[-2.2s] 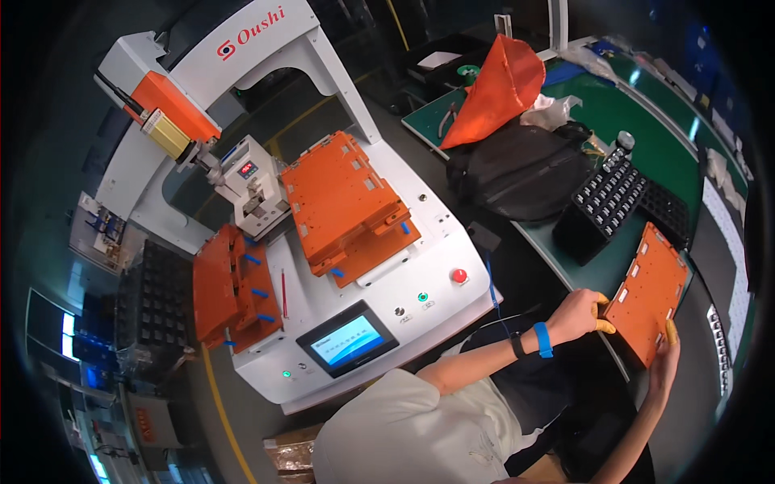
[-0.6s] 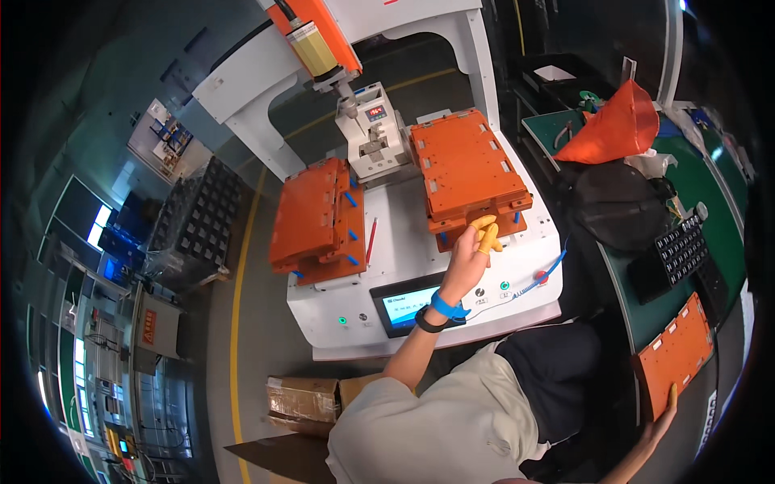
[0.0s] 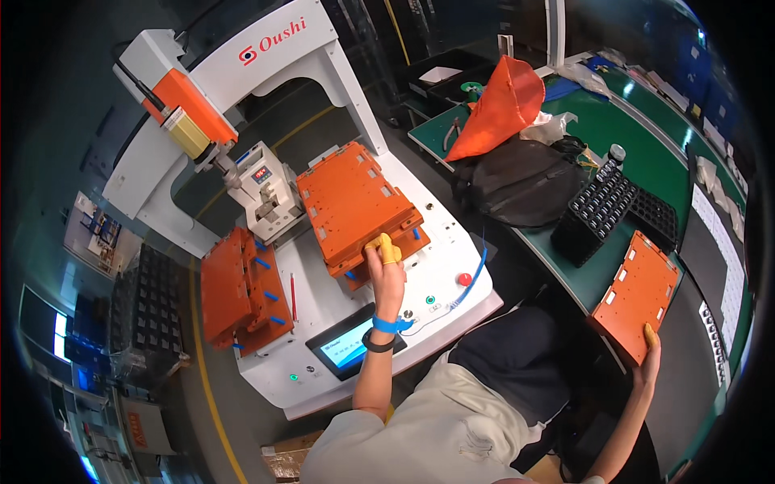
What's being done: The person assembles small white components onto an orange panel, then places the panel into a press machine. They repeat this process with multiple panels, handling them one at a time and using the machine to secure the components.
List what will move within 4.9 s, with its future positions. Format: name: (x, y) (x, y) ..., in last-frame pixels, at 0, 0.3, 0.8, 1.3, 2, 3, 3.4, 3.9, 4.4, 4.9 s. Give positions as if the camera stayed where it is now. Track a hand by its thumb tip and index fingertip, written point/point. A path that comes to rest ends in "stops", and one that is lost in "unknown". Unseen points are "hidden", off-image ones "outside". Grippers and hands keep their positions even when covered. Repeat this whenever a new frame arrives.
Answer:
orange hinged fixture panel: (637, 296) (638, 300) (644, 296) (644, 298) (638, 296) (646, 301) (646, 302) (650, 307) (643, 305) (678, 311)
orange hinged fixture panel: (355, 203) (357, 202) (340, 199) (345, 200) (346, 203) (402, 209) (409, 209) (380, 205) (348, 200) (313, 195)
left hand: (380, 238)/(390, 242) (378, 241)/(383, 236) (359, 241)/(357, 231) (366, 246)/(357, 231) (370, 252)/(370, 236) (368, 219)/(385, 224) (371, 217)/(383, 223) (572, 186)/(565, 192) (575, 166)/(567, 162) (288, 240)/(294, 219)
right hand: (650, 328)/(644, 322) (648, 332)/(643, 324) (639, 327)/(632, 317) (640, 328)/(633, 319) (643, 330)/(638, 323) (635, 324)/(629, 320) (634, 324)/(628, 317) (629, 318)/(625, 306) (622, 315)/(619, 302) (665, 354)/(667, 336)

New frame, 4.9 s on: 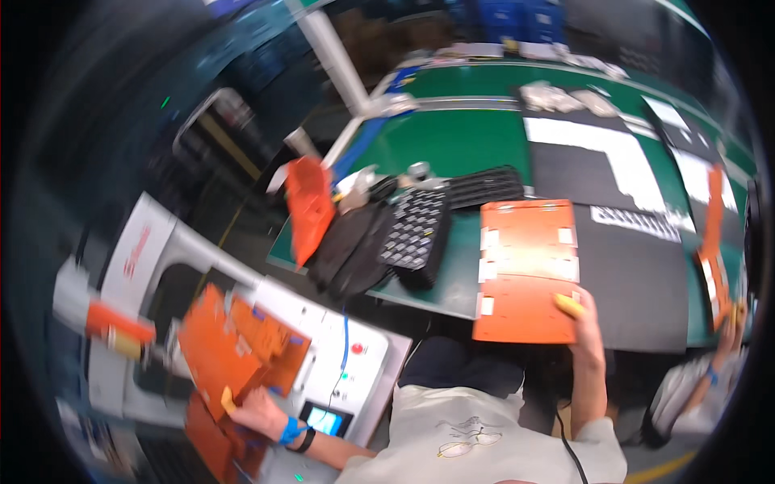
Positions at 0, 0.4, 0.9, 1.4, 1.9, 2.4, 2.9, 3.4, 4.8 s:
orange hinged fixture panel: (527, 269) (367, 308) (225, 347) (237, 341) (225, 338) stops
orange hinged fixture panel: (218, 348) (188, 401) (178, 475) (186, 466) (183, 468) (334, 336) (473, 339) (545, 374) (668, 292)
left hand: (217, 386)/(216, 370) (229, 463)/(216, 438) outside outside outside (277, 427)/(270, 406) (398, 362)/(406, 342) (467, 374)/(488, 365) (548, 347)/(564, 321)
right hand: (559, 296)/(554, 280) (494, 279)/(476, 259) (250, 314)/(254, 319) (246, 321)/(263, 321) (316, 353)/(318, 349) (370, 398)/(358, 384) (393, 390)/(391, 375) (516, 424)/(522, 400) (670, 330)/(669, 323)

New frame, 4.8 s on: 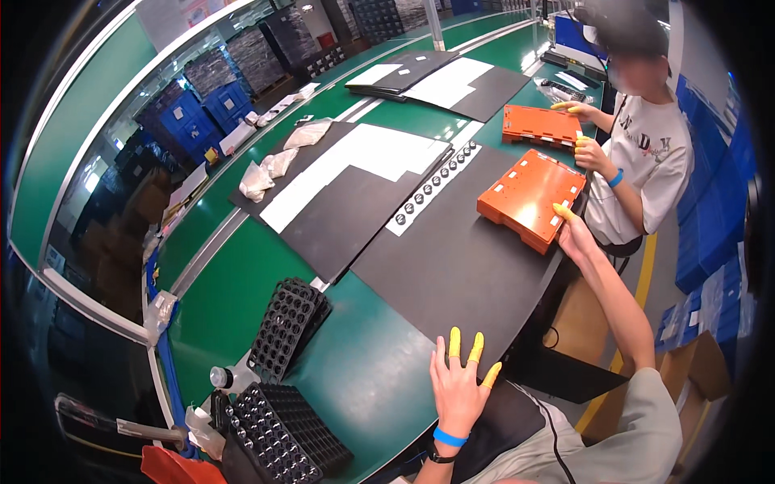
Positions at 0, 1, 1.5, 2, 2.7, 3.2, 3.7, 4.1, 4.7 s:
orange hinged fixture panel: (532, 197) (545, 187) (545, 187) (545, 187) (545, 187) (545, 187) (545, 187) hidden hidden
orange hinged fixture panel with sticker: (541, 126) (541, 126) (541, 126) (571, 214) (450, 373) (376, 430) outside hidden hidden
left hand: (495, 364)/(478, 337) (489, 362)/(472, 335) (474, 378)/(443, 348) (469, 377)/(443, 348) (391, 448)/(398, 412) outside/(342, 452) outside unknown
right hand: (556, 206)/(547, 202) (575, 209)/(573, 201) (550, 276)/(544, 250) (595, 217)/(584, 211) (473, 391)/(458, 374) (452, 442)/(414, 427) (485, 377)/(421, 418) outside unknown

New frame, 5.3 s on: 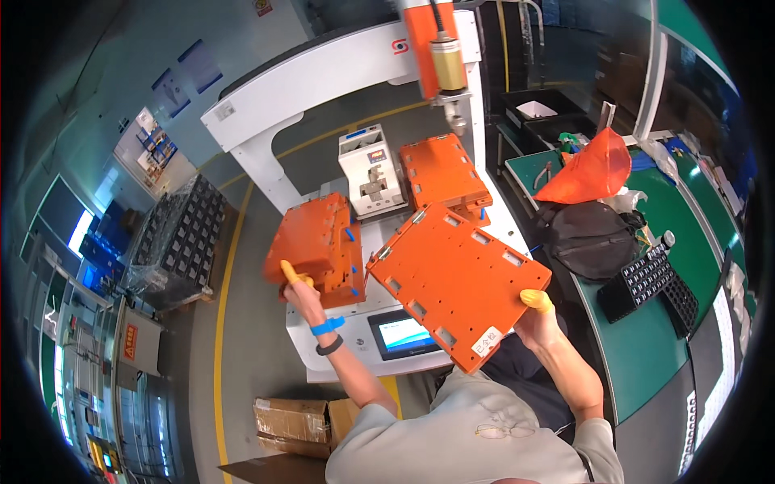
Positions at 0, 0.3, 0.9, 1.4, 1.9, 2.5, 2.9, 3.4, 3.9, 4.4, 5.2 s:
orange hinged fixture panel with sticker: (458, 283) (467, 286) (336, 254) (307, 246) (306, 240) (315, 249) (320, 239) (327, 227) stops
orange hinged fixture panel: (308, 238) (294, 232) (213, 346) (218, 346) (221, 338) (244, 320) (325, 283) (554, 315) (615, 366) (647, 380) (655, 369)
left hand: (281, 263)/(304, 274) (272, 238)/(279, 229) (249, 407)/(232, 389) (255, 424)/(238, 410) (271, 413)/(253, 404) (266, 409)/(250, 396) (322, 361)/(299, 349) (440, 333)/(429, 302) (525, 336)/(539, 308) (611, 354)/(621, 357) (617, 340)/(621, 347)
right hand: (524, 292)/(502, 271) (534, 298)/(514, 269) (364, 236)/(352, 234) (305, 265)/(304, 259) (301, 253)/(290, 269) (289, 294)/(284, 304) (348, 353)/(343, 348) (421, 333)/(419, 331) (580, 351)/(566, 339) (608, 435)/(607, 401) (631, 397)/(634, 390)

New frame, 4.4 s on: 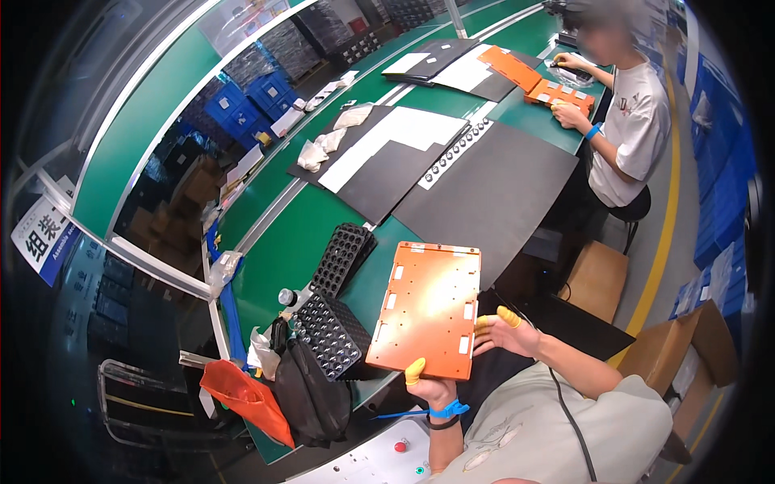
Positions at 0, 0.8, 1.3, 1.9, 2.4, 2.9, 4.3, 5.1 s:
orange hinged fixture panel: (427, 309) (416, 294) (420, 286) (414, 275) (408, 272) (407, 272) (409, 269) (408, 277)
left hand: (414, 360)/(414, 337) (399, 347)/(403, 328) (426, 334)/(409, 327) (430, 319)/(409, 320) (433, 319)/(415, 320) (433, 317)/(412, 319) (436, 314)/(416, 316) (433, 326)/(412, 327)
right hand: (496, 308)/(462, 328) (449, 294)/(440, 285) (457, 274)/(448, 274) (453, 295)/(436, 262) (451, 292)/(419, 281) (450, 286)/(415, 280) (445, 291)/(418, 278) (451, 317)/(417, 292)

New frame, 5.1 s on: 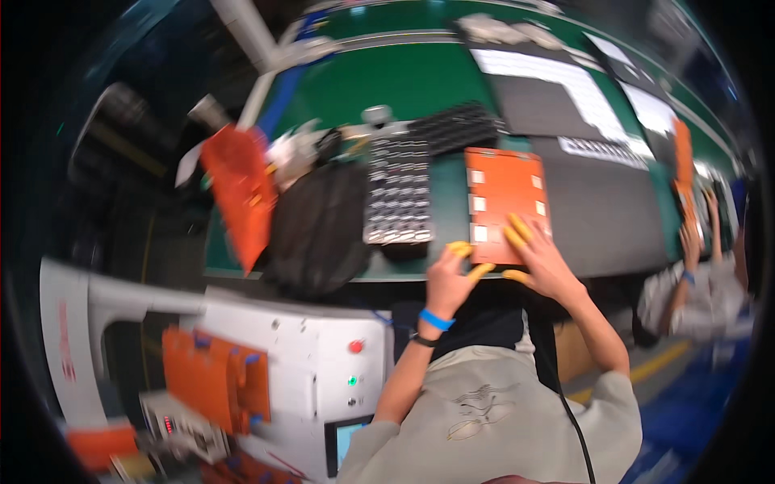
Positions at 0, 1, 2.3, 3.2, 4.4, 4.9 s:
right hand: (509, 274)/(508, 227) (505, 290)/(519, 245) (497, 291)/(518, 245) (499, 285)/(519, 240) (506, 303)/(522, 257) (491, 263)/(511, 221)

